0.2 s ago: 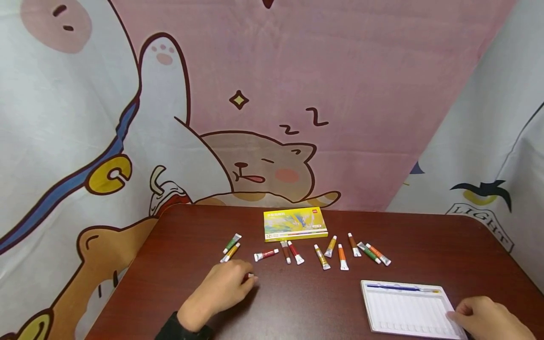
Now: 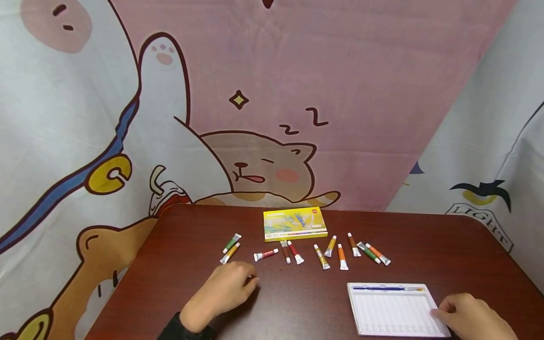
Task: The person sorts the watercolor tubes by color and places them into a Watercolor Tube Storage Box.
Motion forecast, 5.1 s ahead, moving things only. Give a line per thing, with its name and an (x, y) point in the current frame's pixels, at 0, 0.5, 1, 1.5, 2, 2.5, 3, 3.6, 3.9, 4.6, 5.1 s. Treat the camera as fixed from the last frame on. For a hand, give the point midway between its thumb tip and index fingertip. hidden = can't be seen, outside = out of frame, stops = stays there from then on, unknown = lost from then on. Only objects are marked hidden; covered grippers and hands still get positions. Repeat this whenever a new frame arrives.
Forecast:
white plastic paint tray: (397, 309) (366, 305) (335, 304) (317, 302) (312, 296) stops
left hand: (255, 286) (259, 296) (266, 301) (274, 302) (274, 289) (273, 284) (272, 279) (238, 265) (241, 277) (242, 268) (241, 282)
right hand: (439, 325) (404, 318) (375, 316) (359, 310) (352, 304) (349, 297) stops

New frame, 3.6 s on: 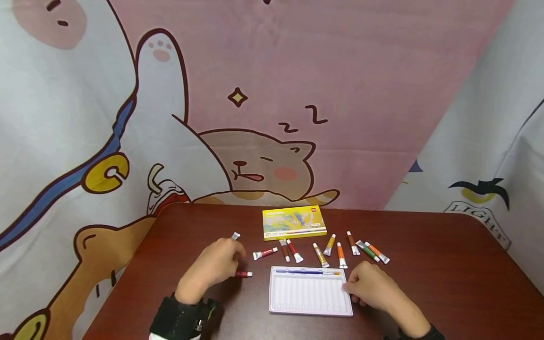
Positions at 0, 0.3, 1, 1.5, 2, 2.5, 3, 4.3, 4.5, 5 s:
red paint tube: (241, 274) (243, 274) (243, 275) (243, 275) (243, 272) (267, 277) (272, 290) stops
left hand: (237, 264) (240, 276) (241, 267) (241, 281) (241, 281) (261, 282) (269, 294) (271, 302) stops

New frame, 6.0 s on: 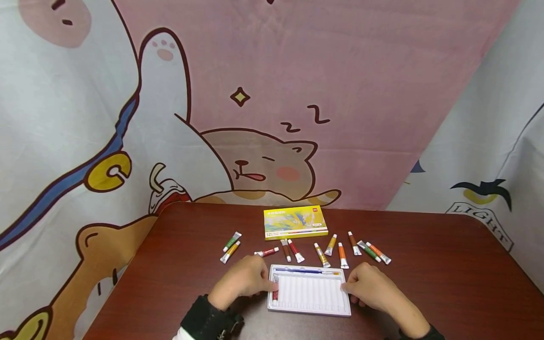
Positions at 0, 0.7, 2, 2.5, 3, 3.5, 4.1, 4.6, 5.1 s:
red paint tube: (267, 252) (265, 260) (255, 264) (259, 259) (273, 267) (278, 280) (280, 284) stops
left hand: (269, 293) (257, 262) (251, 275) (256, 269) (269, 279) (273, 293) (280, 296) stops

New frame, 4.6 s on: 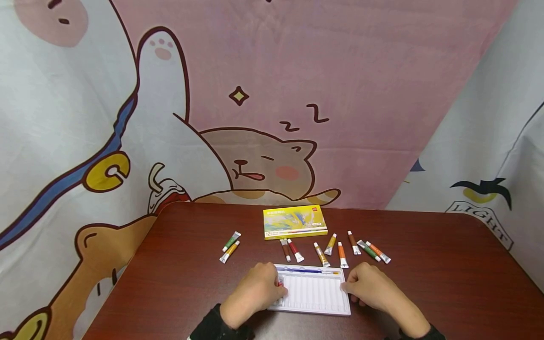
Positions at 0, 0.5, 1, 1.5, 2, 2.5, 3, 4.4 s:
red paint tube: (295, 250) (295, 250) (295, 250) (295, 250) (295, 250) (298, 255) (306, 258) (292, 250)
left hand: (279, 298) (278, 299) (277, 298) (277, 298) (281, 284) (298, 251) (302, 254) (286, 261)

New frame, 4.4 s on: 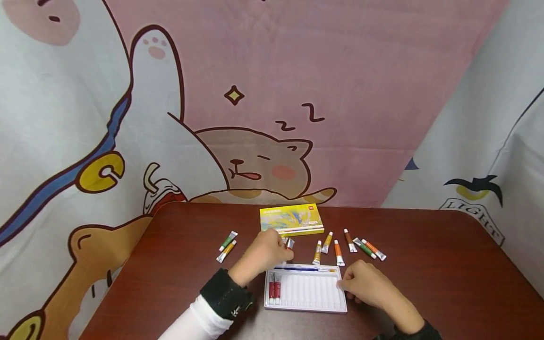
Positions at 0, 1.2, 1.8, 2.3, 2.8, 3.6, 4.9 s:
red paint tube: (289, 248) (281, 284) (283, 286) stops
left hand: (283, 260) (278, 296) (277, 298) (279, 300) (279, 300) (279, 300) (221, 257)

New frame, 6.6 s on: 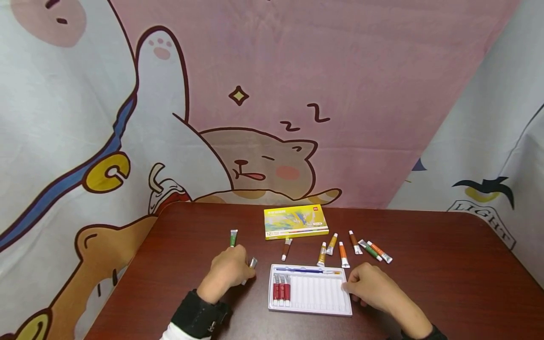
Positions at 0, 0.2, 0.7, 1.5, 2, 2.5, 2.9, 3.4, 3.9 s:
yellow paint tube: (250, 268) (251, 267) (271, 271) (290, 290) stops
left hand: (247, 278) (248, 277) (265, 277) (287, 294) (289, 293) (290, 294) (290, 294) (290, 295) (293, 300)

